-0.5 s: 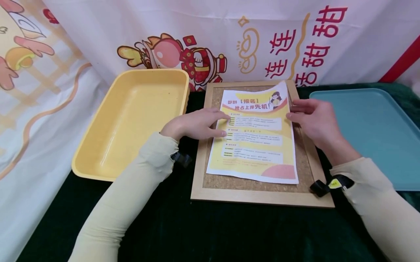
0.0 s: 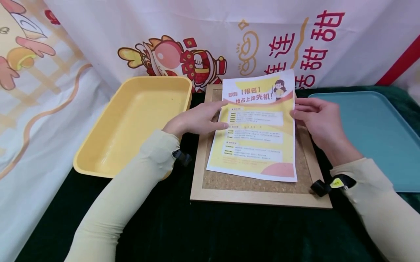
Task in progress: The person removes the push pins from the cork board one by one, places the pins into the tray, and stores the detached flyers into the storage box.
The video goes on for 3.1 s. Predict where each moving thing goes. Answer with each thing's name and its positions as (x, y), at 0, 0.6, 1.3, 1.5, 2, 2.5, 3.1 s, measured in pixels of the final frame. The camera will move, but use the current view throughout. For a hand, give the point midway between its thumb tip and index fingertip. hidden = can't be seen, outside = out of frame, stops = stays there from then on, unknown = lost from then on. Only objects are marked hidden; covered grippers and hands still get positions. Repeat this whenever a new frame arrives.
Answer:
yellow and white printed flyer: (256, 128) (255, 118) (251, 106) (248, 103) (221, 96) (179, 107) (160, 115)
left hand: (228, 114) (215, 107) (209, 109) (209, 107) (179, 106) (141, 114) (131, 117)
right hand: (287, 103) (289, 95) (281, 73) (279, 71) (257, 73) (214, 89) (191, 90)

